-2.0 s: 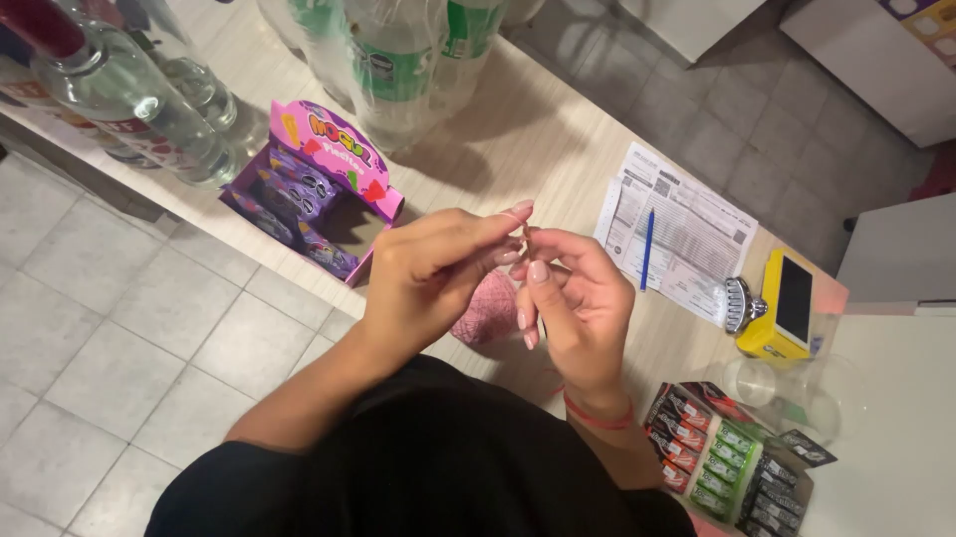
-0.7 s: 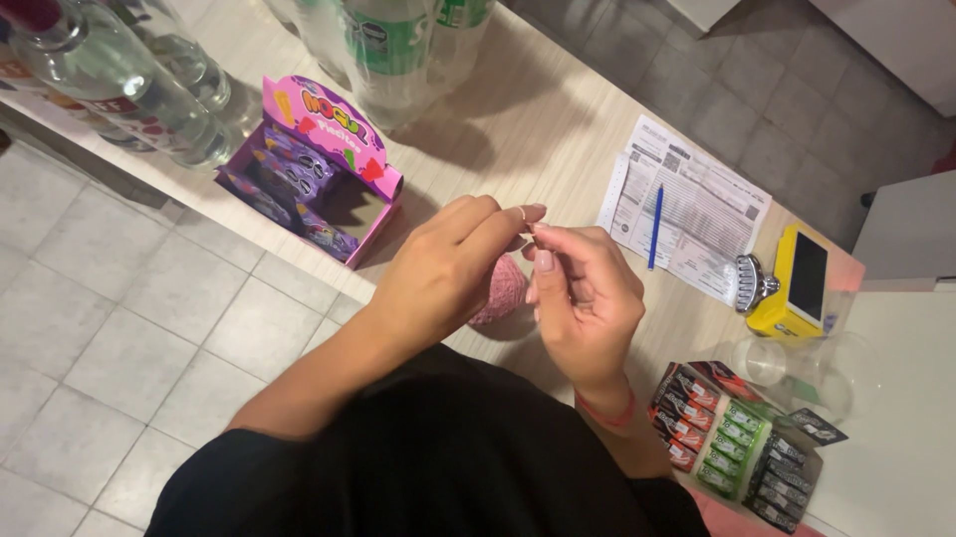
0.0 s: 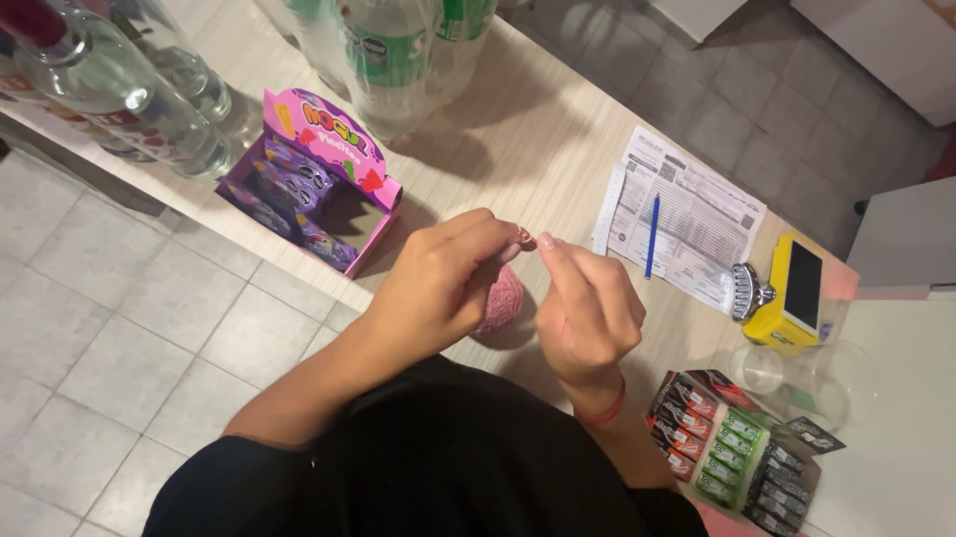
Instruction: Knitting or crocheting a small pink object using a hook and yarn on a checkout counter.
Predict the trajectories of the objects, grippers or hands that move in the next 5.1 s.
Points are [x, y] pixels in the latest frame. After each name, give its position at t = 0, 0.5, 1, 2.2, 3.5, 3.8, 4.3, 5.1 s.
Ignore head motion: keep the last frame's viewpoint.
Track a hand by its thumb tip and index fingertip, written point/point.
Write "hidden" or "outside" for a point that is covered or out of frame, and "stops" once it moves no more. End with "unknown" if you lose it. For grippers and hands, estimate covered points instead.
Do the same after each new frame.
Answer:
thin metal crochet hook: [535, 242] [590, 266] [601, 262] [530, 271] [534, 252] [534, 248] [587, 261] [601, 251]
pink yarn strand with stitches: [523, 237] [518, 243] [509, 264] [525, 259] [523, 239] [517, 235] stops
left hand: [511, 245]/[522, 256] [512, 247]/[530, 262] [505, 251]/[496, 295] [501, 256]/[514, 269] [512, 251]/[548, 226] [504, 248]/[546, 232] [503, 248]/[541, 235] [494, 239]/[526, 235]
right hand: [565, 242]/[541, 236] [579, 252]/[534, 243] [559, 262]/[532, 258] [544, 281]/[531, 256] [539, 260]/[536, 246] [550, 250]/[544, 240] [571, 245]/[532, 229] [560, 233]/[533, 226]

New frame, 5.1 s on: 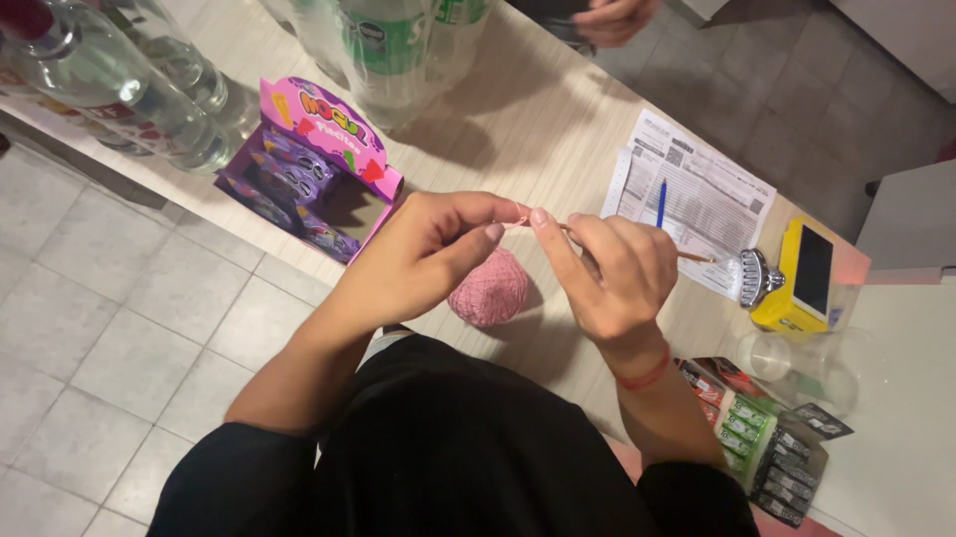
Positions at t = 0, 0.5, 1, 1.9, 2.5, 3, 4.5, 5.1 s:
thin metal crochet hook: [609, 240] [614, 231] [618, 228] [614, 249] [613, 267] [543, 277] [693, 288] [768, 334]
pink yarn strand with stitches: [517, 222] [516, 229] [518, 238] [516, 257] [525, 274] [533, 265] [699, 271] [701, 290]
left hand: [499, 230]/[531, 224] [489, 235]/[523, 234] [490, 240]/[525, 251] [474, 257]/[519, 251] [493, 267]/[529, 276] [513, 281]/[535, 280] [702, 284]/[718, 274] [692, 300]/[701, 296]
right hand: [566, 222]/[538, 215] [553, 221]/[529, 220] [556, 223]/[532, 228] [566, 236]/[528, 242] [610, 261]/[538, 259] [558, 286]/[540, 257] [709, 299]/[702, 276] [745, 296]/[720, 289]

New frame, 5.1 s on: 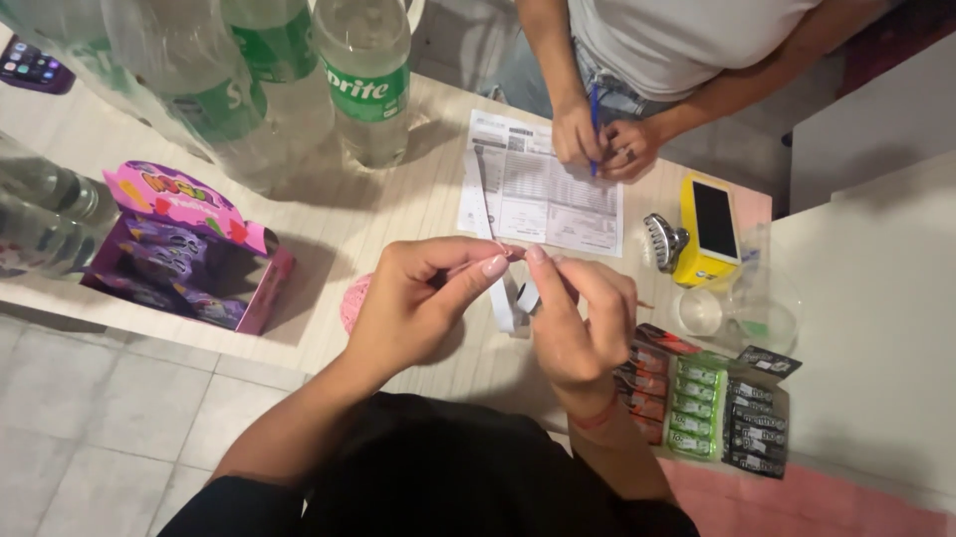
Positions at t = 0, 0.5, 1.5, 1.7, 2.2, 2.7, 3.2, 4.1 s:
thin metal crochet hook: [577, 276] [567, 271] [502, 270] [503, 271] [510, 265] [513, 265] [511, 262] [572, 276]
pink yarn strand with stitches: [514, 254] [495, 260] [496, 255] [493, 250] [503, 252] [502, 241] [496, 248] [494, 256]
left hand: [511, 265]/[521, 260] [497, 278]/[512, 278] [470, 273]/[510, 256] [475, 271]/[499, 244] [491, 278]/[514, 255] [469, 259]/[505, 221] [475, 262]/[517, 236] [472, 275]/[513, 245]
right hand: [548, 248]/[524, 248] [554, 252]/[507, 254] [518, 283]/[502, 252] [519, 284]/[503, 254] [523, 280]/[510, 255] [526, 275]/[513, 254] [527, 272]/[514, 254] [556, 249]/[517, 247]

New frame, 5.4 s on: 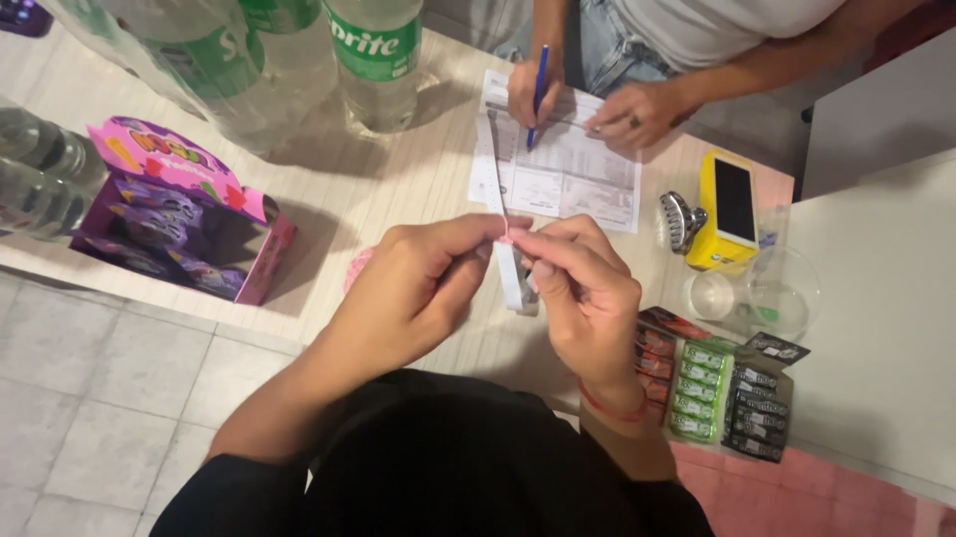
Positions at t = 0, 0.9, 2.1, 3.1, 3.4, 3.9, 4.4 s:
thin metal crochet hook: [521, 252] [525, 251] [527, 232] [534, 239] [537, 239] [543, 240] [600, 257]
pink yarn strand with stitches: [506, 234] [516, 221] [514, 216] [518, 218] [521, 229] stops
left hand: [480, 250]/[527, 230] [489, 262]/[527, 194] [486, 245]/[512, 176] [483, 256]/[520, 182] [505, 261]/[547, 216] [499, 256]/[547, 218] [496, 253]/[541, 228]
right hand: [542, 250]/[514, 232] [534, 266]/[527, 244] [541, 249]/[530, 229] [545, 245]/[535, 227] [547, 247]/[540, 230] [559, 231]/[551, 228] [561, 225]/[554, 227]

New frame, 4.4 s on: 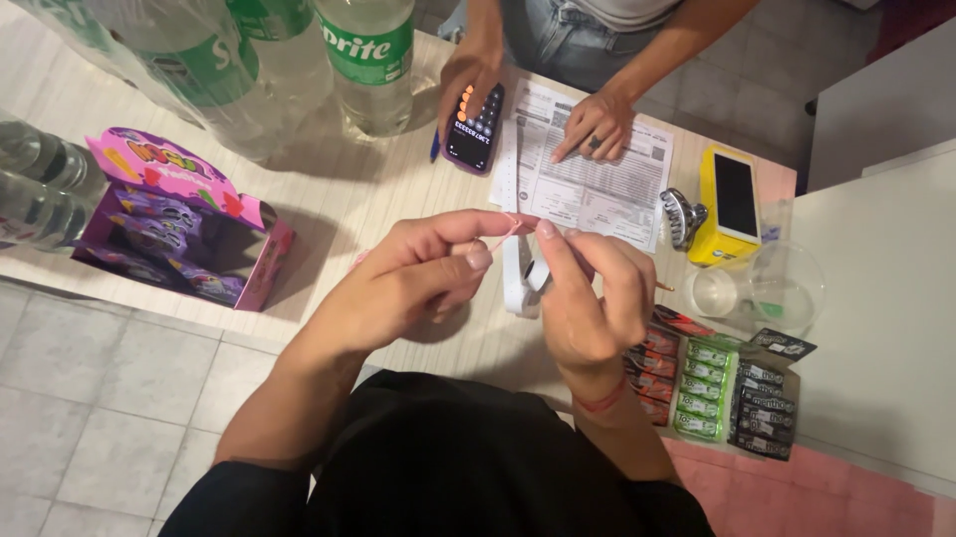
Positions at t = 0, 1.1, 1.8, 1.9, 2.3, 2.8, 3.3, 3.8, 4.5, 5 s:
thin metal crochet hook: [592, 257] [591, 245] [522, 257] [518, 258] [512, 254] [518, 243] [523, 237] [523, 232] [526, 230] [565, 239]
pink yarn strand with stitches: [509, 231] [508, 247] [504, 251] [501, 250] [504, 236] [507, 218] [509, 213] [507, 206] [506, 218] [505, 229]
left hand: [486, 255]/[532, 229] [462, 237]/[516, 257] [473, 267]/[514, 253] [470, 266]/[510, 252] [467, 253]/[497, 228] [473, 244]/[510, 185] [468, 245]/[511, 182] [465, 236]/[509, 171] [477, 250]/[521, 207] [476, 254]/[524, 225]
right hand: [552, 225]/[544, 228] [573, 228]/[530, 235] [536, 247]/[507, 239] [530, 252]/[507, 244] [531, 256]/[512, 241] [529, 253]/[519, 239] [532, 247]/[522, 223] [530, 240]/[519, 216] [546, 234]/[528, 217] [560, 227]/[538, 221]

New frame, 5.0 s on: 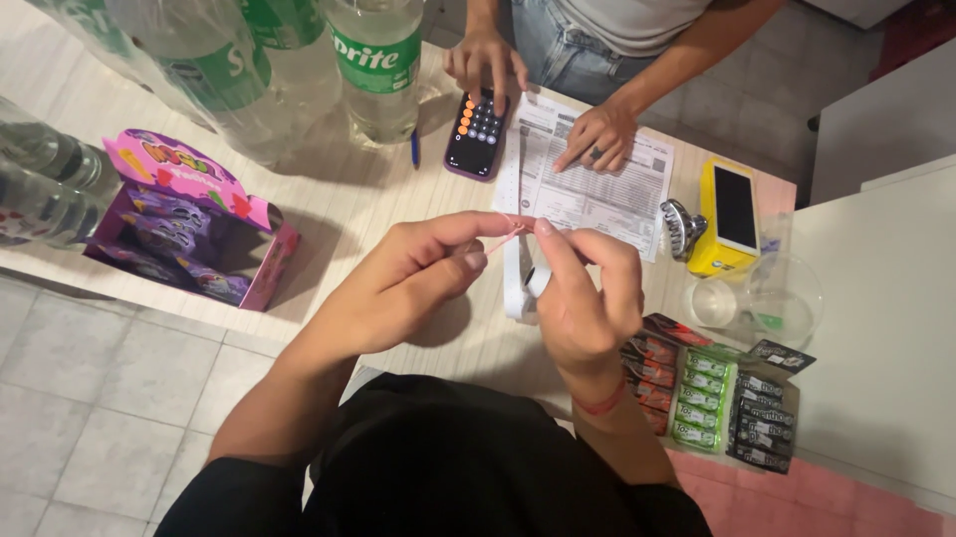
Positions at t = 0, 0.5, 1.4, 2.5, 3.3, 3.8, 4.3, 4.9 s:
thin metal crochet hook: [568, 243] [599, 254] [601, 259] [586, 263] [604, 275] [585, 260] [578, 260] [517, 265]
pink yarn strand with stitches: [509, 233] [509, 236] [506, 253] [514, 255] [514, 247] [511, 250] [509, 252] [501, 249]
left hand: [481, 256]/[527, 229] [476, 250]/[525, 235] [456, 253]/[515, 251] [526, 274]/[529, 262] [522, 282]/[534, 232] [517, 270]/[518, 245] [514, 271]/[513, 247] [508, 267]/[504, 235]
right hand: [563, 232]/[541, 225] [556, 229]/[546, 229] [557, 237]/[527, 238] [603, 248]/[533, 242] [553, 252]/[536, 245] [584, 239]/[527, 244] [559, 240]/[531, 241] [528, 271]/[512, 246]

